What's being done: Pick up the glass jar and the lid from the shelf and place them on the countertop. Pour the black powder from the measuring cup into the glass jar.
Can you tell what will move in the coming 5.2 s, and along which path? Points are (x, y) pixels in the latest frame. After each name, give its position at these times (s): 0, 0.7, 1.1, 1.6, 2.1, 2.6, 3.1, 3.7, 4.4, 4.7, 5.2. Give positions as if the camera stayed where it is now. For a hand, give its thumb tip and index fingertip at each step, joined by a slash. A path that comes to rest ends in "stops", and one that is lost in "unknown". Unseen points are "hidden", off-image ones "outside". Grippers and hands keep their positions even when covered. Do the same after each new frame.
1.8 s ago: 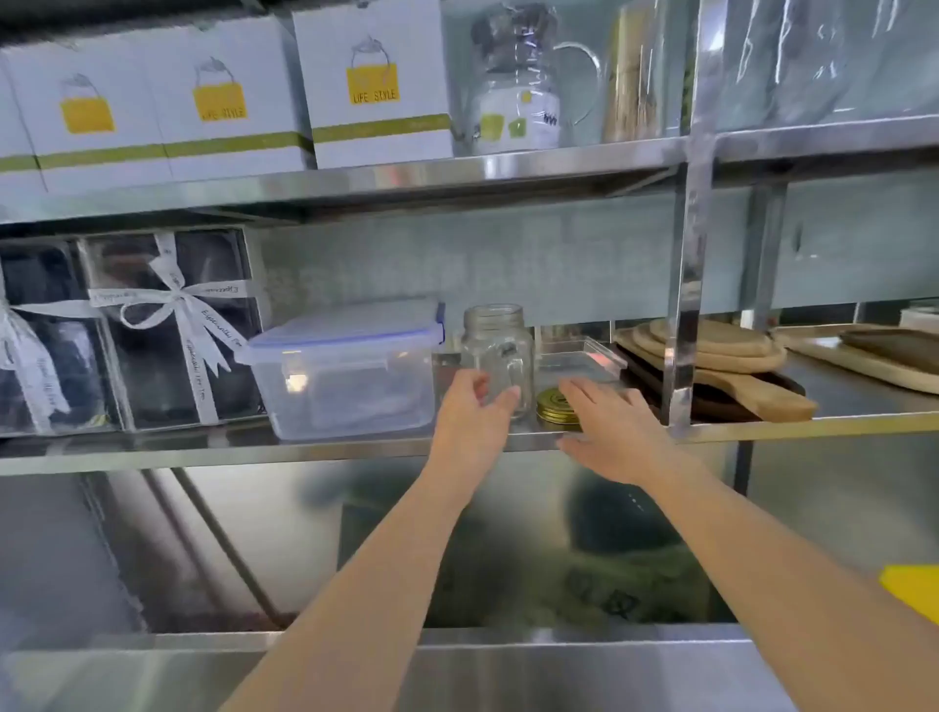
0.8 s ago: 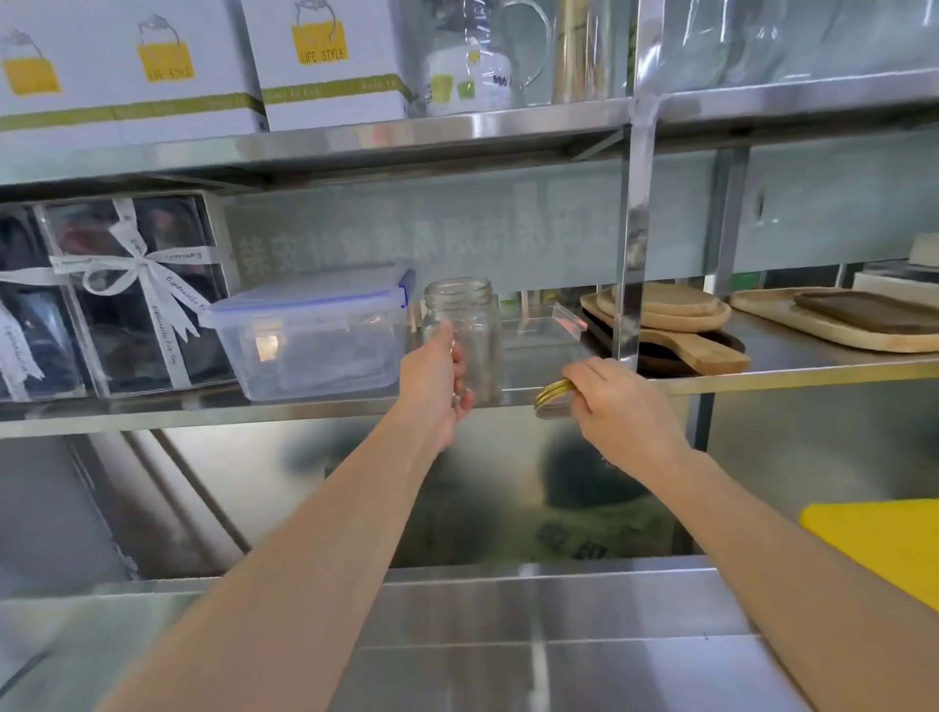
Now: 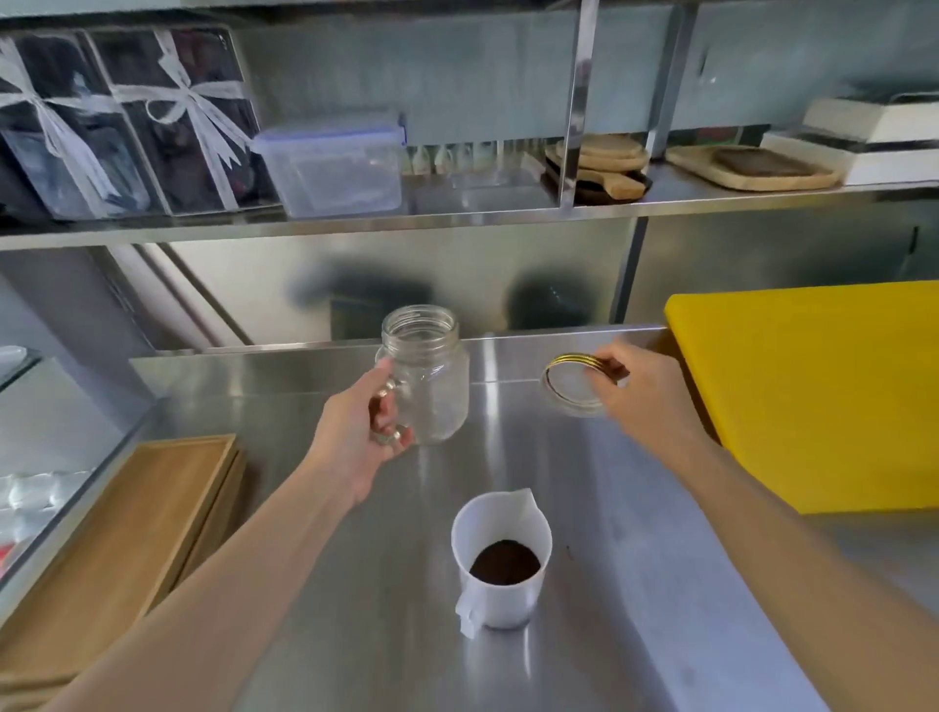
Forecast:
glass jar with handle: (425, 376) (375, 475) (436, 501) (591, 534) (593, 611) outside outside outside outside outside outside
gold metal jar lid: (580, 382) (603, 659) (591, 686) (586, 704) stops
translucent plastic measuring cup: (502, 561) (502, 561) (502, 561) (502, 561) (502, 561) (502, 561) (502, 561) (502, 561) (502, 571) (532, 601) (563, 585)
left hand: (394, 361)/(391, 392) (336, 455)/(336, 493) (389, 479)/(385, 545) (538, 537)/(586, 638) (556, 625)/outside outside outside outside outside outside outside
right hand: (585, 366)/(586, 364) (622, 645)/(622, 645) (624, 660)/(625, 668) (605, 603)/(579, 627) (573, 679)/outside outside outside (483, 676)/(478, 632) (517, 606)/(522, 648) (557, 601)/(569, 629) (603, 558)/(594, 559)

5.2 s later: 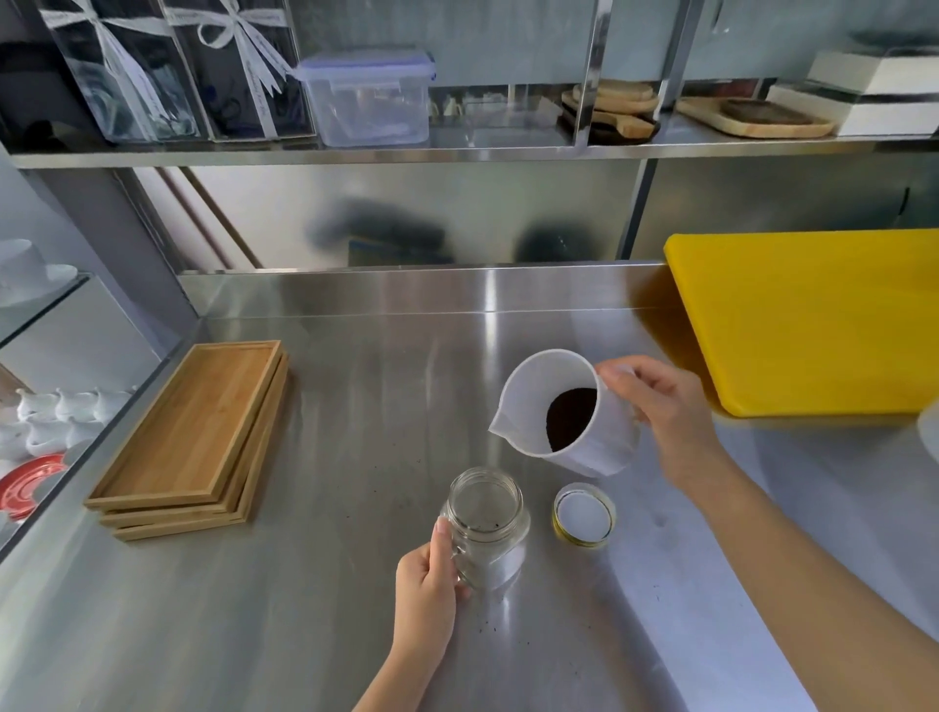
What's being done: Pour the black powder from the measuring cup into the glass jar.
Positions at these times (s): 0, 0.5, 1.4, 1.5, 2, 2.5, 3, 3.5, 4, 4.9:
translucent plastic measuring cup: (569, 415) (531, 414) (475, 445) (458, 454) (436, 461) (426, 468) (427, 470) (422, 478) (420, 474) (418, 467)
right hand: (603, 371)/(596, 378) (550, 370)/(552, 364) (504, 417)/(502, 397) (493, 430)/(495, 404) (491, 430)/(499, 408) (489, 429)/(496, 406) (490, 434)/(497, 408) (486, 442)/(495, 417) stops

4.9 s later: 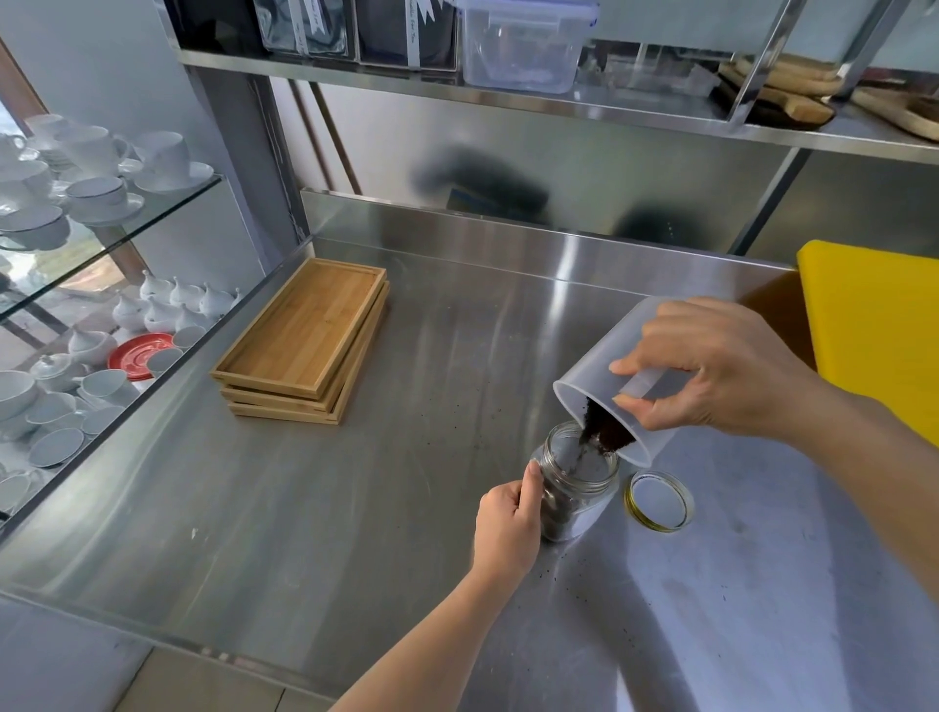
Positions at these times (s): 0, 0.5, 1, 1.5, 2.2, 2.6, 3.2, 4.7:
translucent plastic measuring cup: (625, 383) (623, 382) (622, 376) (620, 379) (615, 380) (613, 382) (609, 384) (584, 408)
right hand: (617, 394)/(623, 374) (615, 391)/(621, 371) (614, 386)/(619, 365) (610, 393)/(617, 373) (606, 400)/(614, 379) (602, 405)/(613, 385) (599, 410)/(614, 390) (585, 442)/(596, 436)

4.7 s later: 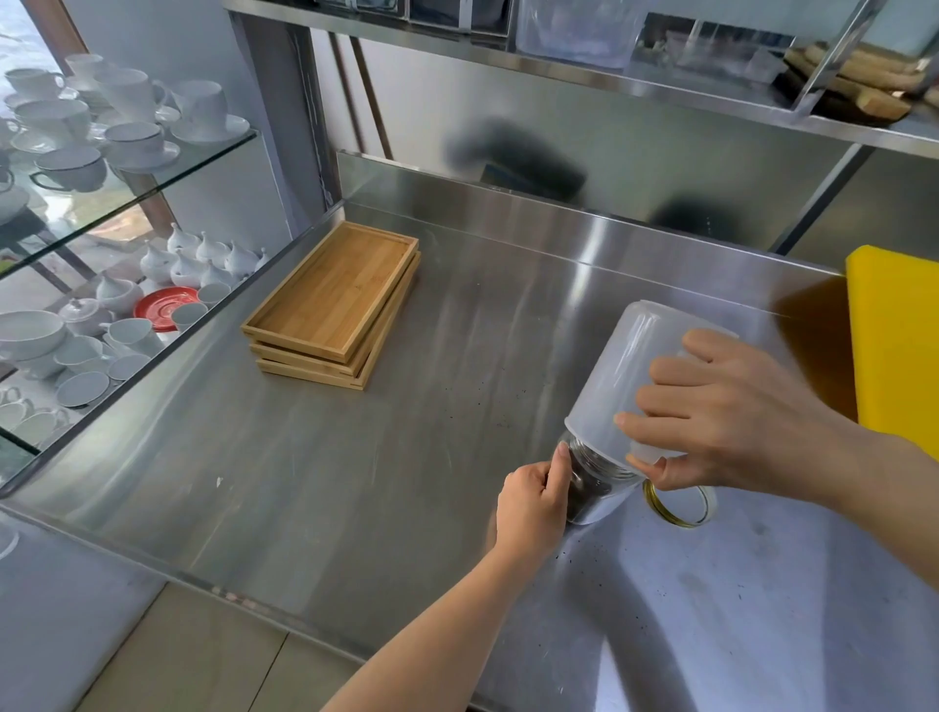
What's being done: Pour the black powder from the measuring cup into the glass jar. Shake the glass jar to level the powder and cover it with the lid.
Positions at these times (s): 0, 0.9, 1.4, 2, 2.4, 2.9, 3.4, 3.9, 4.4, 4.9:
glass jar with handle: (597, 486) (601, 480) (605, 466) (610, 466) (614, 467) (613, 463) (613, 465) (613, 460) (612, 465) (580, 450)
translucent plastic measuring cup: (643, 389) (715, 363) (809, 356) (818, 404) (829, 417) stops
left hand: (568, 449)/(543, 502) (569, 449)/(540, 501) (567, 449)/(535, 497) (570, 447)/(535, 491) (563, 445)/(544, 496) (564, 444)/(550, 496) (571, 445)/(579, 455) (575, 407)/(613, 432) (576, 406)/(615, 436) (533, 374)/(587, 409)
right hand: (634, 425)/(637, 422) (649, 407)/(642, 388) (776, 351)/(770, 365) (804, 432)/(789, 451) (819, 446)/(816, 450) (603, 507)/(630, 428) (567, 501)/(624, 436) (578, 511)/(608, 432) (595, 518)/(610, 425) (618, 465)/(604, 400)

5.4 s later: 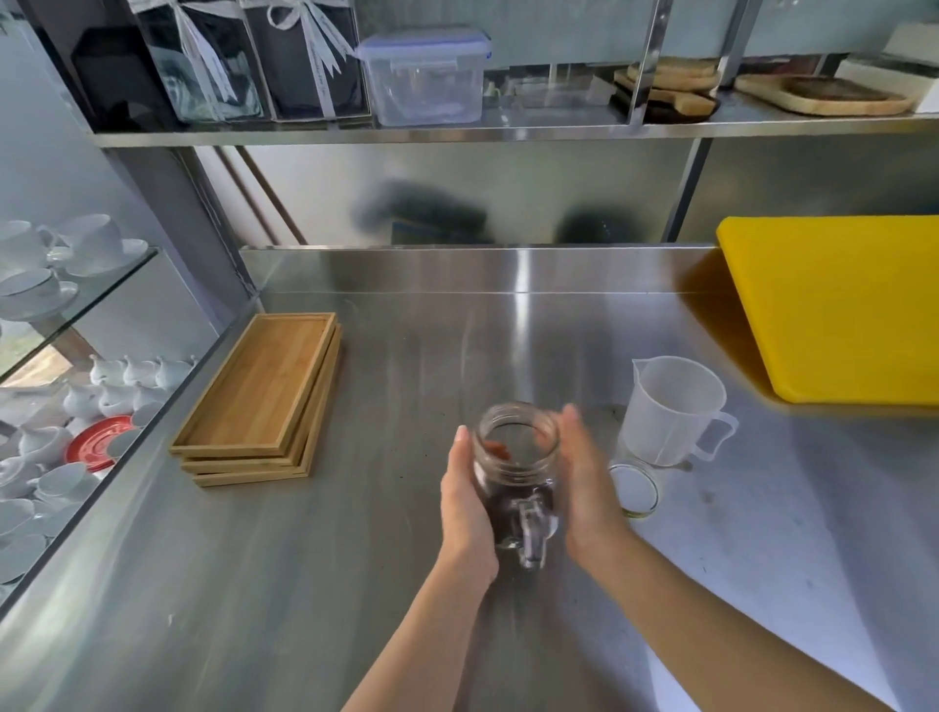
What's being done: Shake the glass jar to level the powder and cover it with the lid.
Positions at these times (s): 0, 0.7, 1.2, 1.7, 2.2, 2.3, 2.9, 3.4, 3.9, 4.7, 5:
glass jar with handle: (518, 479) (546, 498) (539, 504) (538, 505) (539, 507) (539, 506) (539, 509) (539, 509) (544, 500) (541, 507) (548, 504)
gold metal jar lid: (632, 489) (632, 489) (632, 489) (620, 478) (600, 424) (587, 404) (542, 468) (538, 471) (546, 466) (541, 476) (547, 478)
left hand: (474, 423)/(518, 439) (515, 450)/(541, 467) (497, 450)/(529, 459) (584, 549)/(491, 467) (555, 562)/(509, 476) (552, 560)/(509, 475) (555, 559)/(515, 476) (588, 536)/(496, 461) (579, 514)/(511, 456) (572, 521)/(522, 461) (574, 525)/(526, 455)
right hand: (563, 402)/(518, 422) (574, 451)/(538, 463) (566, 459)/(551, 475) (590, 491)/(618, 447) (567, 422)/(583, 389) (552, 406)/(586, 380) (535, 503)/(538, 429) (511, 510)/(516, 439) (556, 502)/(498, 439) (545, 519)/(498, 457) (574, 490)/(501, 475)

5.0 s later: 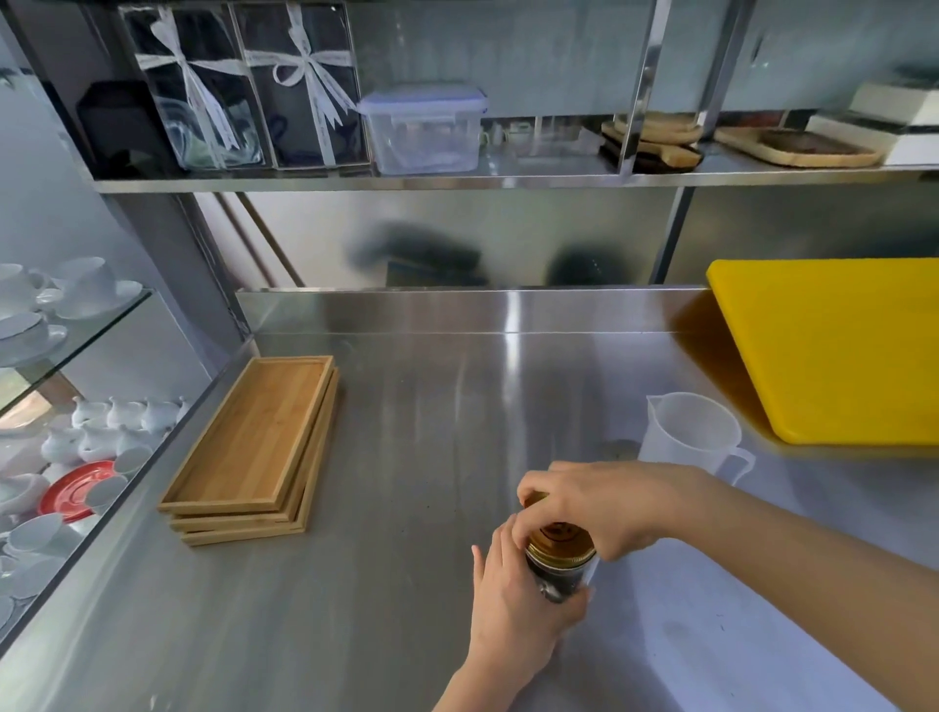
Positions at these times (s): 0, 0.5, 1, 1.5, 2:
right hand: (589, 549)/(512, 534) (519, 559)/(545, 488) (528, 567)/(527, 493) (545, 568)/(519, 513) (532, 573)/(499, 509)

